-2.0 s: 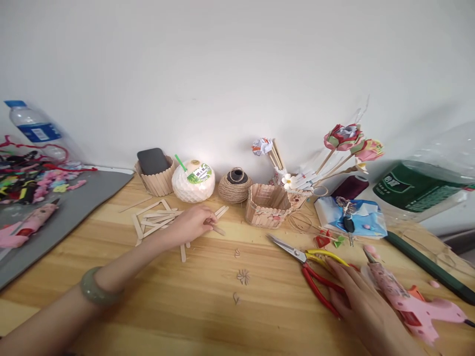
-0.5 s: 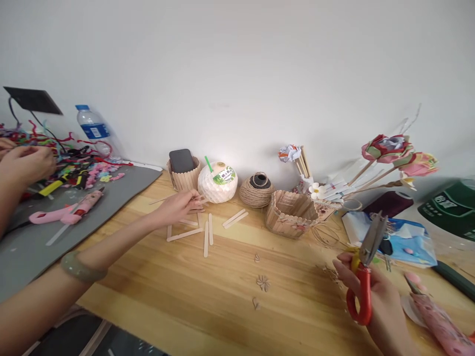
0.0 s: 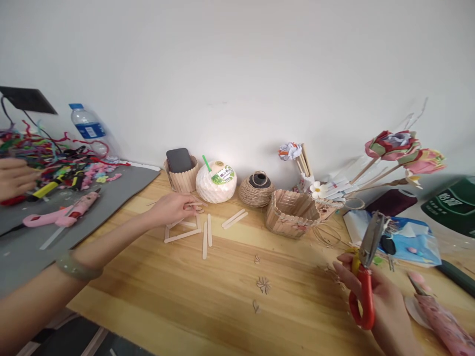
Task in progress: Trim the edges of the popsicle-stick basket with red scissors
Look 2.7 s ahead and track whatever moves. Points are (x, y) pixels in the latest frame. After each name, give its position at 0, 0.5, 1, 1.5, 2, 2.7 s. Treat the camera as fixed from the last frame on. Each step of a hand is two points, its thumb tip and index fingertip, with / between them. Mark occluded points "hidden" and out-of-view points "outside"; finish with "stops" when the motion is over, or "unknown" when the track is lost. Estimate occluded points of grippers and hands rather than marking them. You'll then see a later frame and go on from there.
red and yellow scissors: (365, 264) (359, 268) (357, 268) (357, 269) (354, 269) (351, 268)
bunch of popsicle sticks: (193, 208) (195, 205) (190, 202) (204, 212) (207, 219) (187, 220)
left hand: (197, 210)/(194, 210) (200, 208)/(198, 211) (203, 194)/(201, 208) (220, 204)/(221, 205) (217, 224)/(211, 226) (188, 233)/(185, 229)

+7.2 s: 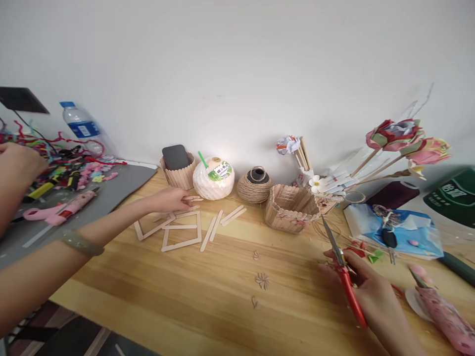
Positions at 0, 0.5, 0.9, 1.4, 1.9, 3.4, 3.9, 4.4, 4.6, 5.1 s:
red and yellow scissors: (341, 265) (339, 264) (350, 264) (326, 250) (368, 231) (433, 246) (427, 246) (389, 247) (376, 250) (387, 247)
bunch of popsicle sticks: hidden hidden hidden (265, 248) (288, 245) (297, 220) (197, 210) (224, 225) (254, 230) (287, 244)
right hand: (322, 268)/(323, 257) (321, 268)/(323, 256) (324, 265)/(327, 255) (284, 258)/(289, 248) (316, 236)/(324, 236) (346, 230)/(353, 227) (340, 234)/(349, 234) (320, 245)/(330, 243) (311, 249)/(321, 246) (318, 245)/(325, 244)

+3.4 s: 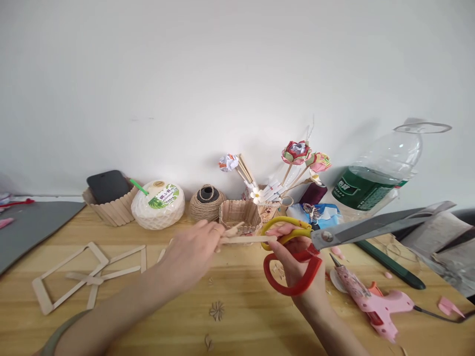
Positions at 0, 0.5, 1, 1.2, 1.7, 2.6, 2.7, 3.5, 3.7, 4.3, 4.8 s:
red and yellow scissors: (321, 239) (319, 239) (296, 248) (289, 252) (294, 248) (284, 252) (286, 246) (278, 242) (278, 242) (272, 244) (274, 244)
bunch of popsicle sticks: (236, 235) (139, 244) (164, 259) (194, 258) (223, 267) (216, 274) (193, 254) (163, 253) (165, 252) (168, 254) (162, 249)
left hand: (215, 238)/(217, 244) (112, 264)/(130, 258) (161, 254)/(174, 252) (179, 259)/(193, 258) (215, 266)/(221, 269) (216, 277)/(208, 291) (192, 259)/(187, 278) (152, 264)/(152, 266) (147, 265)/(150, 265) (160, 255)/(169, 256) (161, 246)/(164, 247)
right hand: (270, 238)/(276, 233) (268, 242)/(274, 240) (252, 258)/(260, 253) (244, 265)/(253, 259) (248, 260)/(255, 257) (244, 266)/(250, 263) (246, 262)/(253, 257) (242, 259)/(247, 254) (242, 258)/(246, 254) (238, 262)/(245, 257) (239, 263)/(247, 257)

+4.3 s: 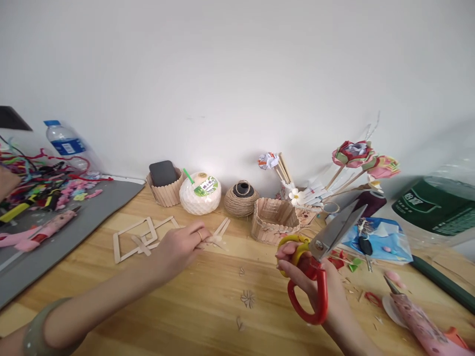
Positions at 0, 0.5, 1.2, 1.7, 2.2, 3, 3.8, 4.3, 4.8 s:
red and yellow scissors: (317, 248) (320, 249) (322, 249) (319, 249) (308, 256) (305, 259) (298, 254) (298, 249) (313, 238)
bunch of popsicle sticks: (209, 238) (207, 232) (218, 225) (220, 231) (258, 234) (265, 258) (216, 218) (217, 220) (279, 260)
left hand: (203, 238)/(209, 240) (206, 229)/(208, 231) (218, 229)/(217, 228) (210, 234)/(217, 239) (276, 242)/(263, 241) (282, 262)/(281, 267) (229, 219)/(221, 220) (225, 222)/(224, 221) (286, 273)/(285, 247)

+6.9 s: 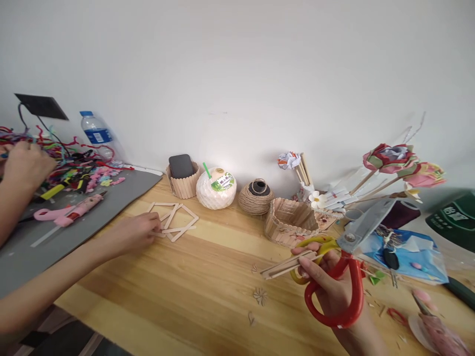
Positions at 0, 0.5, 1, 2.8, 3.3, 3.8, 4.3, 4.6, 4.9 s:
red and yellow scissors: (347, 242) (347, 244) (347, 246) (347, 244) (344, 245) (342, 246) (335, 244) (333, 241) (337, 242)
bunch of popsicle sticks: (288, 264) (288, 266) (287, 266) (200, 231) stops
square popsicle-stick frame: (161, 218) (167, 216) (172, 214) (181, 216) stops
right hand: (299, 257)/(309, 252) (298, 257)/(308, 251) (298, 258)/(307, 252) (301, 250)/(305, 252) (300, 252)/(305, 255) (297, 253)/(303, 256) (295, 252)/(301, 256) (294, 250)/(299, 253) (297, 251)/(302, 256)

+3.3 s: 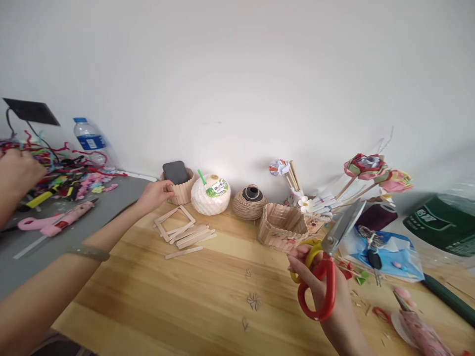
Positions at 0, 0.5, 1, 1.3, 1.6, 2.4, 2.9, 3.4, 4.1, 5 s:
red and yellow scissors: (328, 246) (326, 247) (320, 245) (318, 243) (322, 243) (321, 244) (322, 244) (326, 245) (331, 255) (316, 267)
single popsicle stick: (184, 252) (184, 252) (184, 252) (184, 252) (184, 252) (187, 252) (181, 251) (244, 239) (300, 239) (294, 242)
left hand: (177, 194)/(176, 189) (167, 178)/(174, 176) (183, 187)/(183, 188) (182, 187)/(182, 188) (187, 206)/(186, 208) (172, 257)/(170, 258) (168, 253)/(168, 257) (242, 249)/(239, 248) (313, 239)/(307, 236) (304, 236)/(298, 241)
right hand: (289, 254)/(294, 257) (286, 255)/(292, 258) (285, 254)/(290, 259) (284, 252)/(289, 255) (286, 253)/(292, 258) (284, 254)/(291, 258) (284, 254)/(292, 258) (290, 252)/(295, 252) (330, 271)/(318, 274) (305, 279)/(314, 283)

